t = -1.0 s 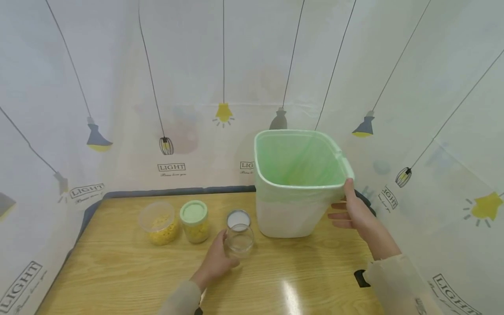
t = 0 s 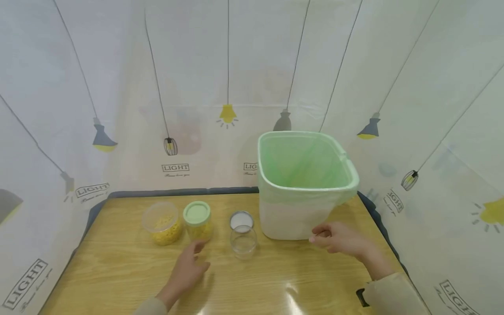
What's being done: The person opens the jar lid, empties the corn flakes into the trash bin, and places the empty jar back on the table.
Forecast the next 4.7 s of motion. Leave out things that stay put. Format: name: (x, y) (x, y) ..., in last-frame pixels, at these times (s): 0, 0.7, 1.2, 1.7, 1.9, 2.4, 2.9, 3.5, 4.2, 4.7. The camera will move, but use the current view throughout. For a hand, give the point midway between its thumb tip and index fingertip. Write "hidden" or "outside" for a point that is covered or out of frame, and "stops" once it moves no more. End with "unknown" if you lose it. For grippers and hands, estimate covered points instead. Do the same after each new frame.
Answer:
glass corn flakes jar: (199, 227) (199, 227) (199, 227) (199, 225) (198, 225) (198, 226) (200, 230) (210, 241) (226, 252) (237, 256)
light green jar lid: (197, 213) (197, 213) (197, 213) (197, 213) (196, 213) (196, 214) (199, 217) (209, 226) (227, 238) (239, 243)
left hand: (211, 246) (195, 239) (198, 229) (202, 221) (202, 220) (204, 220) (205, 224) (215, 234) (234, 242) (249, 246)
right hand: (308, 231) (254, 240) (233, 234) (226, 231) (225, 230) (227, 230) (228, 227) (228, 225) (220, 235) (228, 238)

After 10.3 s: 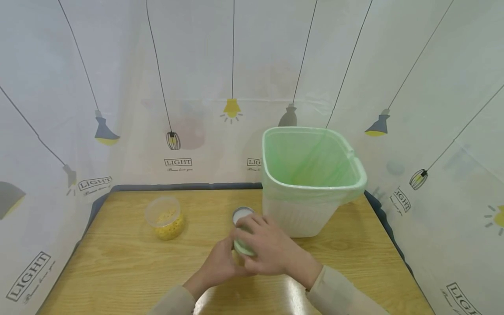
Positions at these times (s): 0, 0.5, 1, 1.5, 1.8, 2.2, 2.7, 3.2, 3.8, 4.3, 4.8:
glass corn flakes jar: (243, 255) (243, 255) (242, 256) (243, 255) (243, 255) (242, 256) (242, 256) (241, 254) (232, 252) (208, 250) (193, 250)
light green jar lid: (247, 242) (246, 241) (246, 243) (246, 241) (246, 242) (246, 243) (246, 243) (243, 233) (248, 218) (243, 217) (230, 215)
left hand: (256, 248) (255, 245) (255, 247) (254, 243) (254, 243) (254, 248) (254, 250) (252, 249) (238, 246) (216, 246) (200, 246)
right hand: (239, 243) (234, 236) (238, 242) (234, 233) (236, 235) (238, 239) (239, 240) (236, 229) (240, 214) (236, 212) (224, 211)

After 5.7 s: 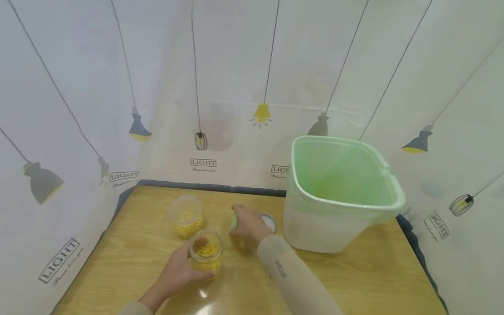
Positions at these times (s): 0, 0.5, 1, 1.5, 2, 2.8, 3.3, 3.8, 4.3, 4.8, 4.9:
glass corn flakes jar: (206, 254) (207, 253) (207, 252) (208, 252) (212, 250) (229, 235) (239, 220) (256, 191) (268, 176) (276, 163) (277, 163)
left hand: (213, 250) (215, 250) (214, 249) (216, 249) (220, 246) (237, 233) (247, 219) (261, 193) (271, 177) (278, 167) (279, 166)
right hand: (233, 217) (236, 216) (239, 219) (239, 220) (245, 211) (330, 192) (391, 177) (392, 187) (387, 192) (376, 194) (377, 192)

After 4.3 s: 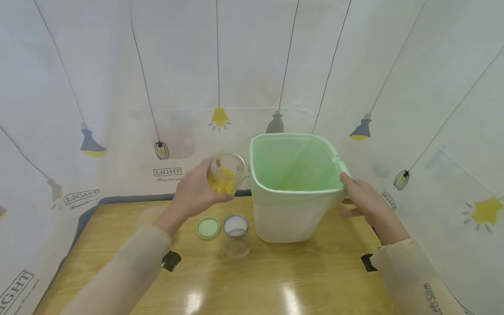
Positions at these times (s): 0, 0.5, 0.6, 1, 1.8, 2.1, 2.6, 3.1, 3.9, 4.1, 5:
glass corn flakes jar: (226, 175) (232, 163) (233, 162) (238, 158) (246, 155) (248, 154) (249, 150) (249, 148) (252, 147) stops
left hand: (229, 176) (234, 166) (236, 164) (240, 162) (244, 162) (244, 155) (242, 145) (244, 142) (250, 142) (252, 142) (256, 143)
right hand: (336, 177) (327, 180) (328, 179) (328, 178) (329, 177) (328, 178) (324, 183) stops

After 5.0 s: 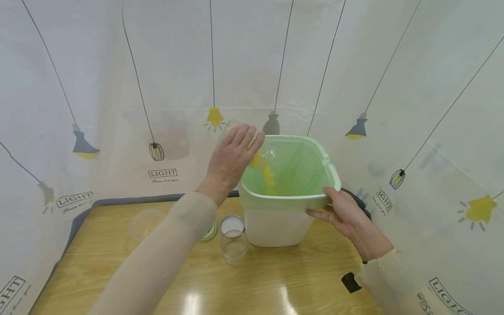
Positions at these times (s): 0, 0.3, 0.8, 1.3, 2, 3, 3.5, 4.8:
left hand: (251, 144) (252, 145) (253, 147) (255, 147) (257, 147) (260, 149) (258, 148) (256, 151)

